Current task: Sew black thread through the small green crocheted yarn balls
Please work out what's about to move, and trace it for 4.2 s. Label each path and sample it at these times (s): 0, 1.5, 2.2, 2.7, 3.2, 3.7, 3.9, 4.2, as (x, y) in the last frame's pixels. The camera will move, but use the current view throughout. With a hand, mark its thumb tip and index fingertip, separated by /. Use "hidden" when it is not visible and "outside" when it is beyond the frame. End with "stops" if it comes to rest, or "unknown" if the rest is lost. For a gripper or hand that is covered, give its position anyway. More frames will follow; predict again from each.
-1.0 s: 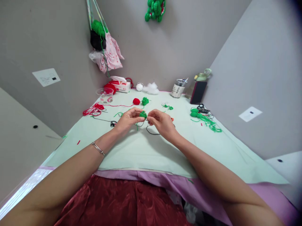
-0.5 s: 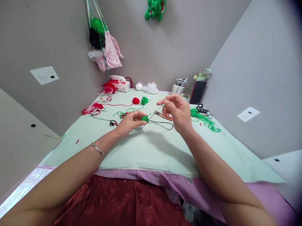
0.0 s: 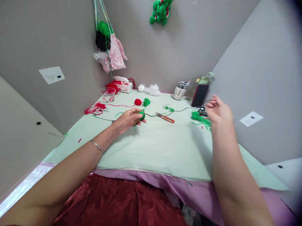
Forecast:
black thread with needle: (177, 112) (160, 124) (155, 127) (154, 128) (155, 126) (153, 127) stops
left hand: (144, 115)/(142, 113) (143, 114)/(147, 113) (143, 118)/(148, 114) (144, 122)/(148, 115) (144, 123)/(149, 115) (147, 124)/(150, 116) (148, 124)/(149, 117) (149, 126)/(146, 118)
right hand: (206, 89)/(212, 99) (161, 113)/(158, 114) (155, 119)/(150, 121) (153, 120)/(150, 122) (152, 119)/(151, 121) (153, 120)/(151, 120) (150, 120)/(151, 122) (149, 122)/(151, 123)

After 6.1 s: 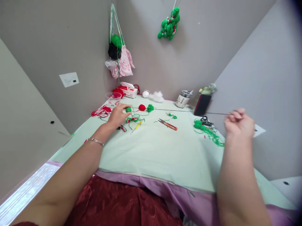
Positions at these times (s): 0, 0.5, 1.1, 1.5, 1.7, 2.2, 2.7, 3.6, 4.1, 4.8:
small green crocheted ball: (128, 110) (147, 120) (138, 113) (146, 116) (149, 118) stops
black thread with needle: (184, 112) (151, 128) (186, 120) (164, 142) (164, 143) (162, 142) (162, 142) (161, 143) (157, 139) (156, 141)
left hand: (133, 113)/(133, 108) (150, 124)/(153, 118) (141, 117)/(141, 111) (149, 121)/(149, 112) (150, 121)/(150, 115) (151, 121)/(148, 116) (151, 121)/(150, 119) (151, 122)/(152, 116) (147, 117)/(152, 114) (148, 117)/(153, 115)
right hand: (240, 106)/(240, 117) (159, 118)/(154, 121) (203, 127)/(193, 135) (170, 118)/(165, 122) (158, 124)/(156, 125) (156, 126)/(156, 128) (154, 125)/(154, 127) (154, 123)/(155, 126) (157, 125)/(151, 122) (158, 125)/(151, 123)

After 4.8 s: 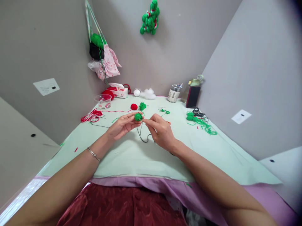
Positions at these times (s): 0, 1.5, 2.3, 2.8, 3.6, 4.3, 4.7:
small green crocheted ball: (138, 117) (138, 116) (139, 118) (140, 117) (141, 121) (142, 124) (143, 126)
black thread with needle: (147, 139) (151, 137) (153, 140) stops
left hand: (136, 117)/(142, 113) (136, 117)/(140, 112) (139, 121)/(141, 115) (139, 121)/(140, 114) (142, 126)/(146, 116) (142, 129)/(148, 119) (143, 129)/(149, 120)
right hand: (148, 123)/(141, 122) (148, 124)/(139, 121) (149, 122)/(142, 122) (154, 119)/(149, 119) (154, 119)/(149, 120) (153, 120)/(148, 122) (151, 122)/(147, 124)

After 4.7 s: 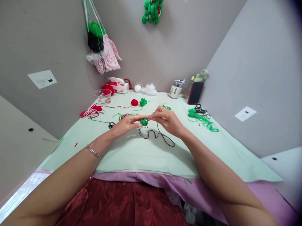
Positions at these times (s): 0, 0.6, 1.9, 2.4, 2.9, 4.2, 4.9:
small green crocheted ball: (144, 122) (144, 120) (145, 122) (127, 110) (135, 109) (137, 113) (138, 113)
black thread with needle: (156, 136) (156, 136) (148, 134) (154, 137) (165, 143) (148, 131) (147, 130)
left hand: (144, 125)/(150, 116) (144, 124)/(150, 115) (146, 124)/(151, 120) (128, 112)/(131, 107) (136, 111)/(137, 104) (137, 109)/(137, 113) (138, 111)/(137, 114)

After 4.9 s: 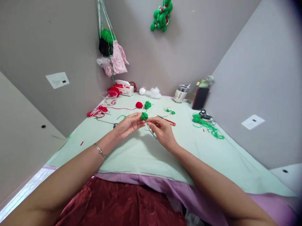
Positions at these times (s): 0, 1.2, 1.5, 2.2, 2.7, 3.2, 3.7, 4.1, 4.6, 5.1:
small green crocheted ball: (144, 116) (137, 115) (139, 115) (139, 115) (145, 117) (145, 117) (144, 113) (143, 114) (143, 117) (142, 115)
black thread with needle: (152, 133) (162, 138) (165, 140) (166, 134) (152, 138) (152, 139) (154, 138) (154, 141) (153, 142) (153, 135)
left hand: (144, 114)/(143, 117) (141, 116)/(136, 113) (142, 115)/(138, 113) (142, 115)/(138, 113) (147, 119)/(145, 115) (147, 118)/(145, 116) (143, 113)/(146, 110) (143, 114)/(141, 112) (148, 120)/(144, 116) (143, 114)/(145, 111)

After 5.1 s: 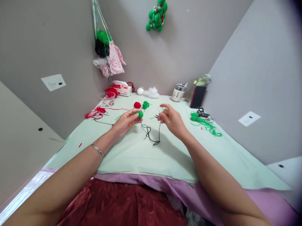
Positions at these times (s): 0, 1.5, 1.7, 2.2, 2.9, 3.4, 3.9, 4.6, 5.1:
small green crocheted ball: (140, 115) (143, 118) (143, 118) (144, 121) (139, 117) (140, 119) (142, 122) stops
black thread with needle: (151, 134) (153, 137) (152, 137) (153, 136) (156, 124) (148, 120) (170, 112) (148, 130) (147, 131)
left hand: (140, 114)/(142, 111) (144, 119)/(143, 117) (145, 120)/(143, 116) (147, 125)/(146, 119) (143, 118)/(141, 115) (143, 120)/(143, 117) (144, 123)/(144, 119) stops
right hand: (162, 114)/(157, 109) (146, 119)/(147, 123) (144, 120)/(147, 124) (148, 120)/(149, 123) (185, 96)/(183, 100) (156, 113)/(156, 115) (198, 94)/(195, 99) (153, 120)/(150, 122) (152, 121)/(151, 126)

